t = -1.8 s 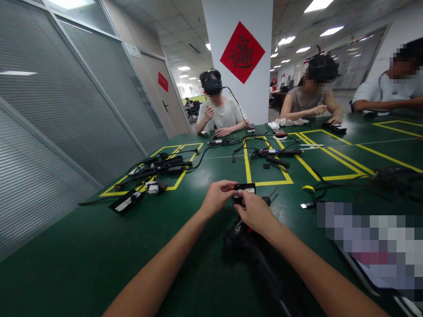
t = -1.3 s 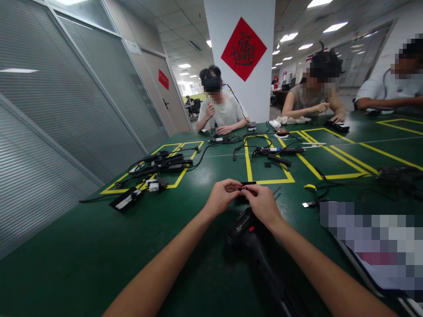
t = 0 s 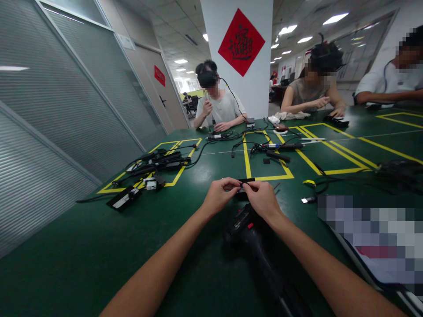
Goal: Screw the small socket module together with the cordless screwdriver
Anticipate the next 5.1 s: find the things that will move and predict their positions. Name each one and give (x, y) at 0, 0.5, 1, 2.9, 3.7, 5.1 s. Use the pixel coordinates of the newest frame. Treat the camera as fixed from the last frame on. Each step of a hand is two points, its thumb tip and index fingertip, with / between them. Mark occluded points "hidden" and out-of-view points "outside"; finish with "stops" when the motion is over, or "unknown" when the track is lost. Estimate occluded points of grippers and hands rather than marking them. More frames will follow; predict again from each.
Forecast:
small black plastic piece: (241, 186) (240, 188) (239, 187) (239, 188) (197, 193) (160, 212)
left hand: (240, 188)/(241, 187) (238, 191)/(240, 191) (238, 191)/(240, 191) (237, 192)/(239, 192) (196, 197)/(198, 196) (158, 210)/(160, 212)

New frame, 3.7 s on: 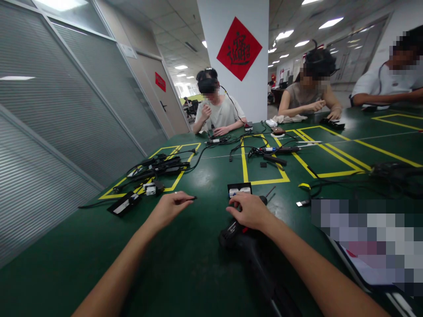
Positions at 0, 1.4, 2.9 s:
small black plastic piece: (194, 198) (158, 217) (159, 217)
left hand: (193, 202)/(196, 201) (156, 215)/(159, 217) (228, 255)/(240, 234)
right hand: (228, 209)/(231, 207) (232, 205)/(232, 207) (247, 192)/(243, 187)

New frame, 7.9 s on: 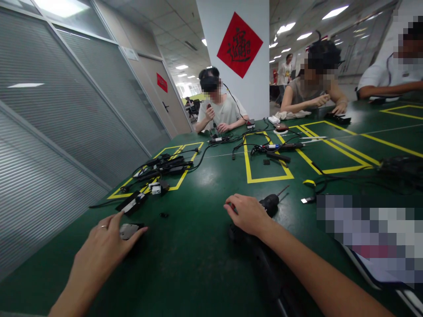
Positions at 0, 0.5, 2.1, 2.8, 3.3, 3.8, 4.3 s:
black and white socket module: (130, 236) (122, 242) hidden (127, 237) (129, 236) (132, 233) (140, 229)
left hand: (146, 228)/(128, 214) (171, 214)/(164, 210) unknown

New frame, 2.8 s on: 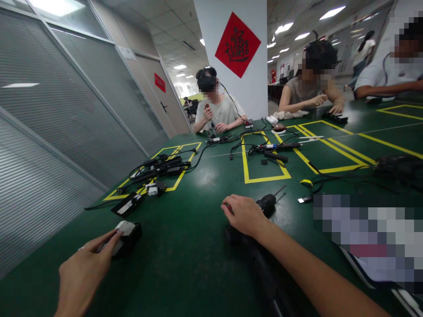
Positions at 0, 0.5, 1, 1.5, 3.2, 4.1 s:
black and white socket module: (123, 239) (124, 238) (128, 235) (136, 231) (237, 192) (240, 192)
left hand: (120, 235)/(115, 233) (121, 233)/(118, 229) (129, 231)/(123, 227) (142, 230)/(136, 223) (240, 193)/(243, 191) (242, 196)/(241, 184)
right hand: (223, 205)/(225, 207) (224, 205)/(225, 206) (223, 205)/(225, 207) (223, 206)/(224, 207) (237, 193)/(238, 186) (239, 237)/(252, 208)

